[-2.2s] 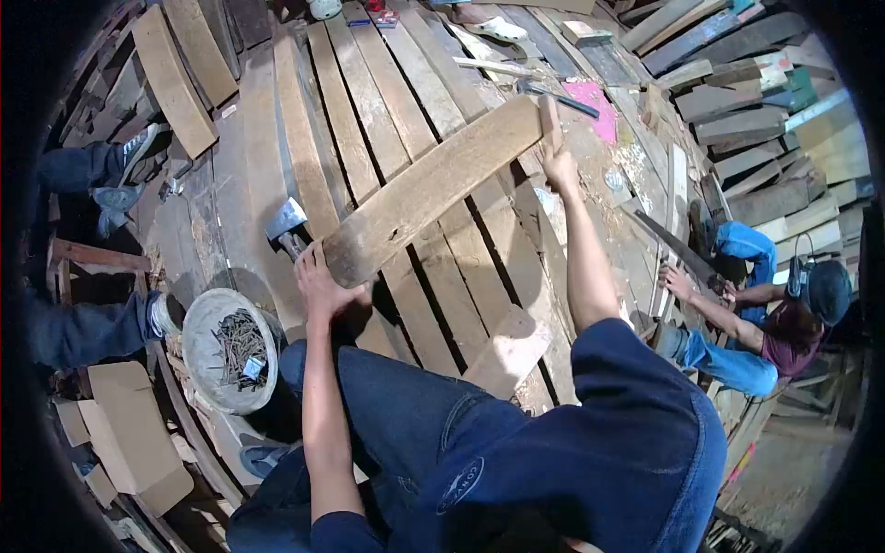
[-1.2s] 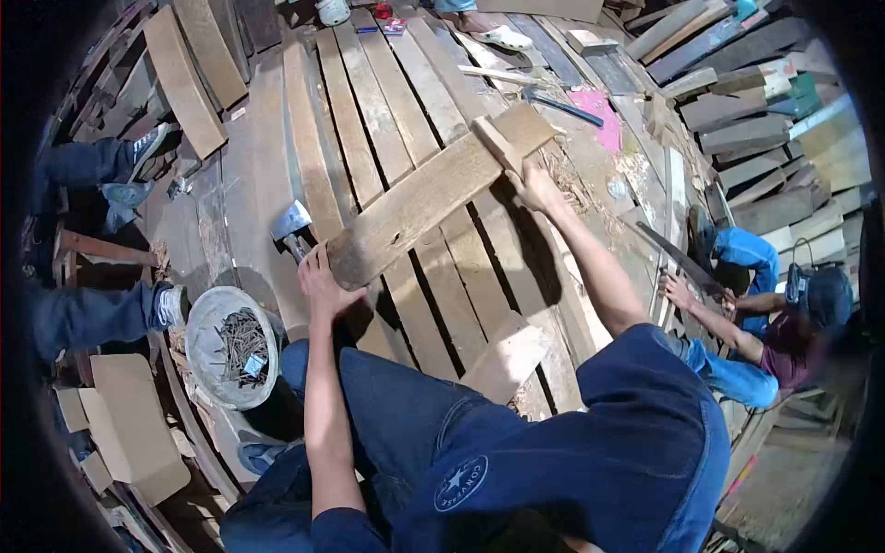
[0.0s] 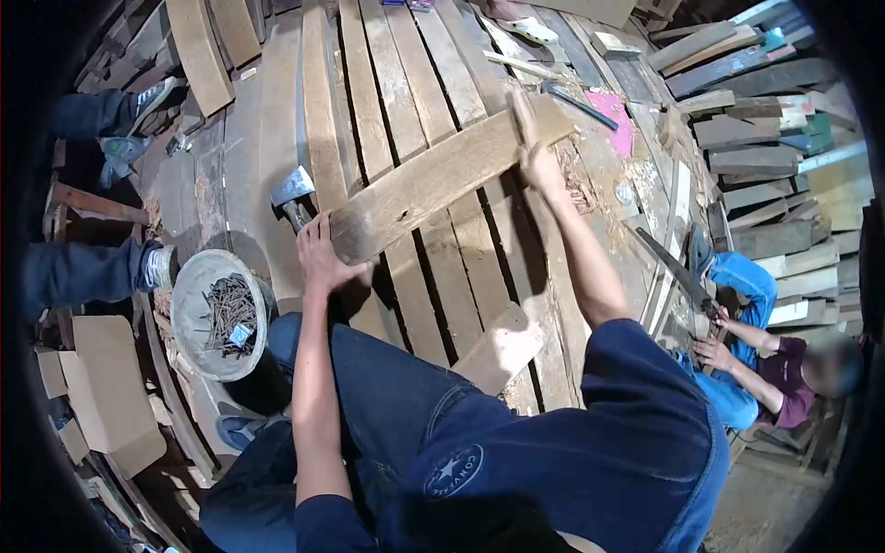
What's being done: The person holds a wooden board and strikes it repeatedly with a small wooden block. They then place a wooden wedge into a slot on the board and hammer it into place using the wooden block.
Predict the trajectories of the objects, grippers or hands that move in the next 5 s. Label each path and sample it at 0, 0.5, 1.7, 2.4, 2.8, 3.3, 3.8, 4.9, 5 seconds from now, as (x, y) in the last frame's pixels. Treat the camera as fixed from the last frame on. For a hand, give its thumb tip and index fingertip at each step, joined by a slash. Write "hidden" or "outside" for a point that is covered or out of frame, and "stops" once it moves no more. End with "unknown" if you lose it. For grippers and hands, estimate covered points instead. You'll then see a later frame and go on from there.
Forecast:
flat wooden board with a knot hole: (449, 169) (444, 171) (439, 175) stops
small narrow wooden block: (526, 122) (503, 139) (498, 141) (511, 153) (512, 156) (471, 179) (411, 211) (493, 136) (524, 128)
right hand: (520, 145)/(536, 147) (509, 162)/(528, 161) (493, 168)/(515, 171) (505, 187)/(524, 189) (509, 188)/(525, 196) (470, 217)/(486, 215) (429, 244)/(448, 235) (491, 163)/(509, 173) (514, 151)/(530, 162)

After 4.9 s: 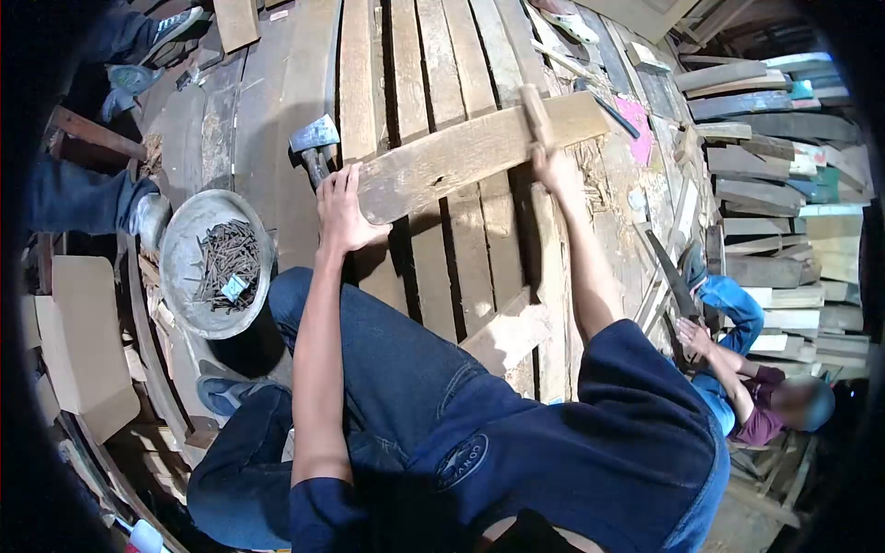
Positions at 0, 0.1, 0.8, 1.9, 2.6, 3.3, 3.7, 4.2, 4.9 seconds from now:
small narrow wooden block: (538, 120) (565, 119) (509, 140) (438, 153) (410, 151) (408, 169) (403, 169) (379, 151) (371, 165)
left hand: (382, 224)/(358, 163) (381, 225)/(358, 164) (383, 222)/(357, 161) (449, 183)/(426, 191) (421, 186)/(393, 188) (411, 193)/(383, 201) (409, 195)/(377, 197) (389, 174)/(363, 187) (382, 189)/(357, 204)
right hand: (533, 146)/(545, 159) (553, 138)/(564, 153) (511, 172)/(527, 175) (500, 131)/(518, 114) (504, 128)/(520, 120) stops

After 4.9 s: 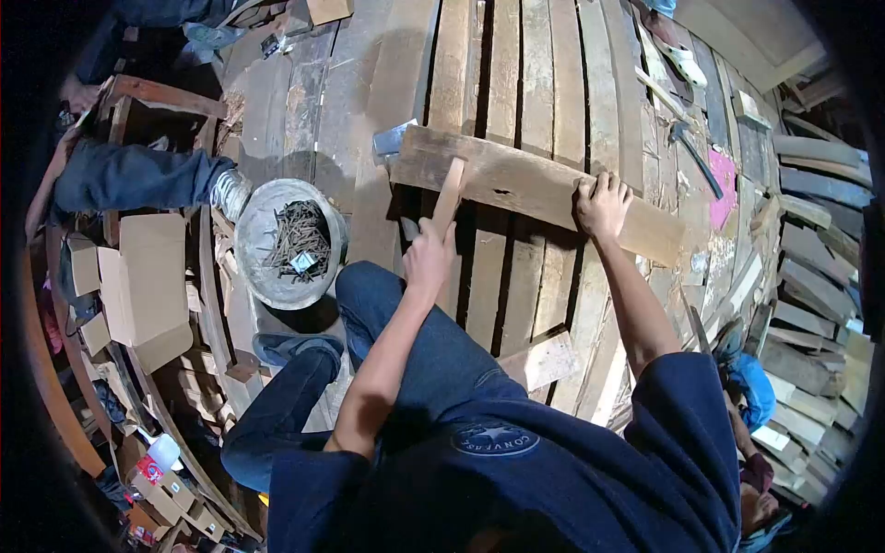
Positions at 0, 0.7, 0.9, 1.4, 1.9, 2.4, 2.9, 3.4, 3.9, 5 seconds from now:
small narrow wooden block: (448, 198) (466, 163) (454, 208) (464, 194) (477, 188) (487, 195) (484, 196) (471, 203) (469, 209) (465, 184)
left hand: (454, 225)/(429, 231) (470, 192)/(443, 195) (456, 237)/(429, 240) (466, 223)/(441, 225) (480, 222)/(456, 219) (490, 230)/(466, 215) (487, 225)/(465, 215) (479, 229)/(456, 228) (477, 233)/(452, 231) (470, 213)/(447, 212)

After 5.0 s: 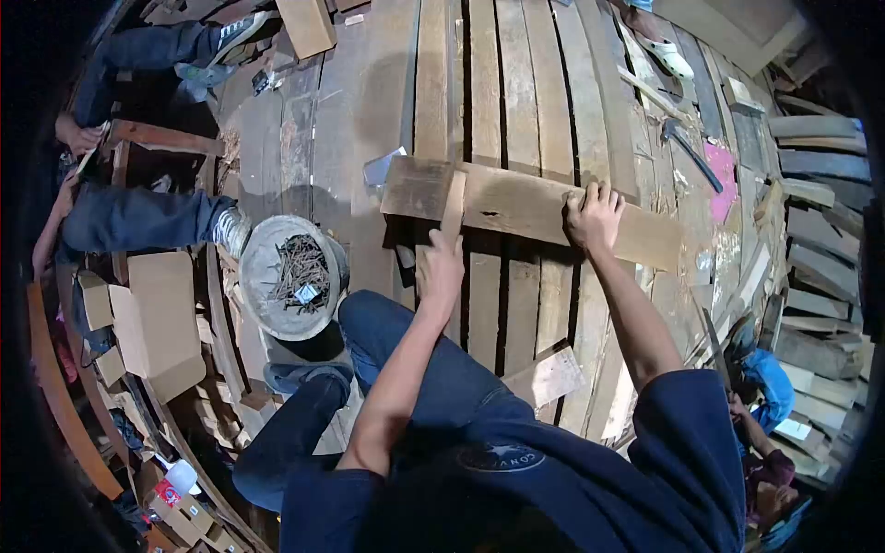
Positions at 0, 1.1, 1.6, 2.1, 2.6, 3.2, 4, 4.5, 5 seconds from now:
small narrow wooden block: (452, 210) (430, 203) (429, 202) (425, 224) (416, 231) (416, 234) (404, 208) (396, 218) (396, 228)
left hand: (459, 238)/(436, 238) (440, 232)/(419, 234) (438, 232)/(417, 233) (436, 253)/(413, 252) (425, 258)/(405, 257) (427, 261)/(403, 262) (414, 235)/(394, 236) (399, 254)/(393, 255) (403, 255)/(385, 264)

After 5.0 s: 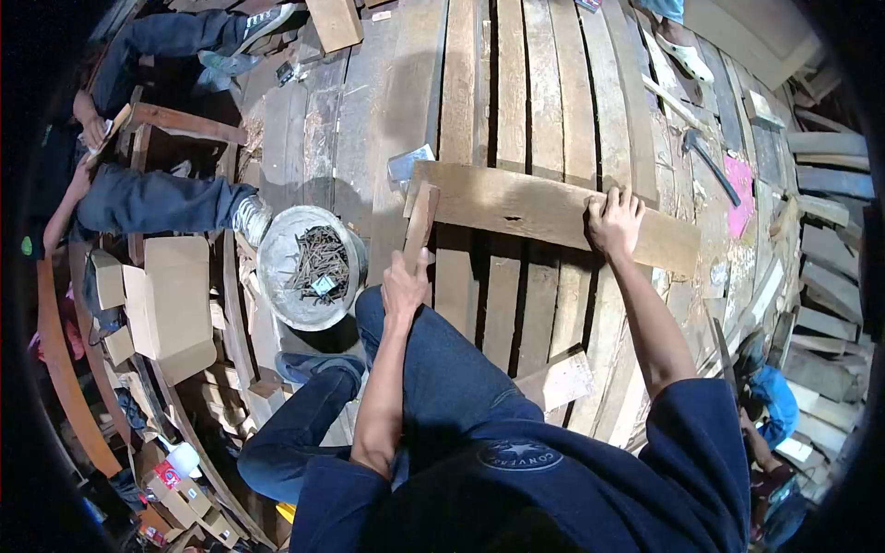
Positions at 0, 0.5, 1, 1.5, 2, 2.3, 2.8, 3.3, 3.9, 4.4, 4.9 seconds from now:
small narrow wooden block: (419, 224) (415, 223) (411, 211) (394, 202) (397, 200) (397, 215) (397, 207) (398, 218) (409, 196) (403, 202) (404, 207)
left hand: (425, 252)/(406, 260) (424, 247)/(401, 256) (420, 239)/(401, 251) (385, 228)/(389, 245) (391, 222)/(398, 234) (392, 244)/(398, 258) (396, 238)/(392, 241) (403, 237)/(393, 234) (413, 224)/(395, 226) (408, 228)/(382, 227) (412, 235)/(391, 240)

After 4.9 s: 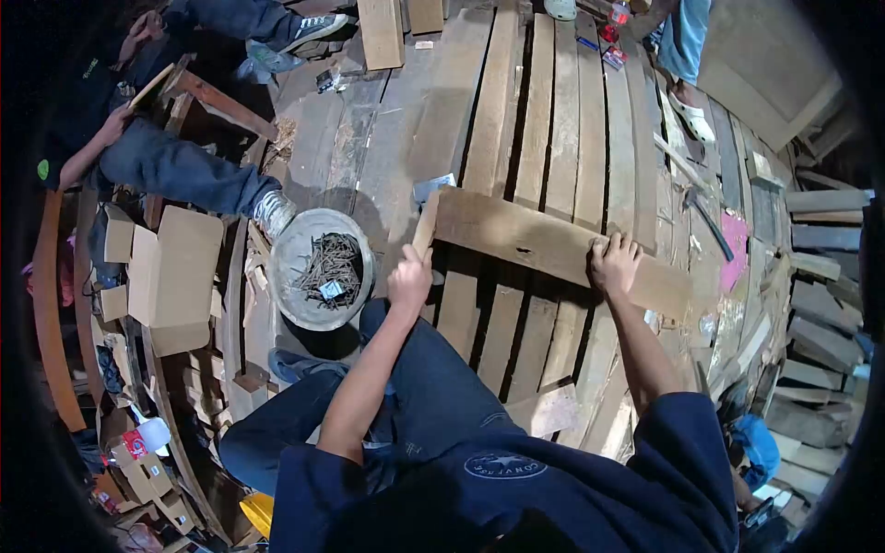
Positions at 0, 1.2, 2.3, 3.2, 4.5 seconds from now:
small narrow wooden block: (426, 225) (425, 245) (430, 243) (443, 205) (439, 220)
left hand: (430, 253)/(409, 255) (433, 273)/(415, 280) (435, 268)/(416, 270) (447, 232)/(428, 234) (443, 244)/(427, 241)
right hand: (597, 243)/(615, 236) (591, 240)/(611, 224) (545, 280)/(568, 222) (543, 277)/(581, 226) (541, 248)/(571, 216)

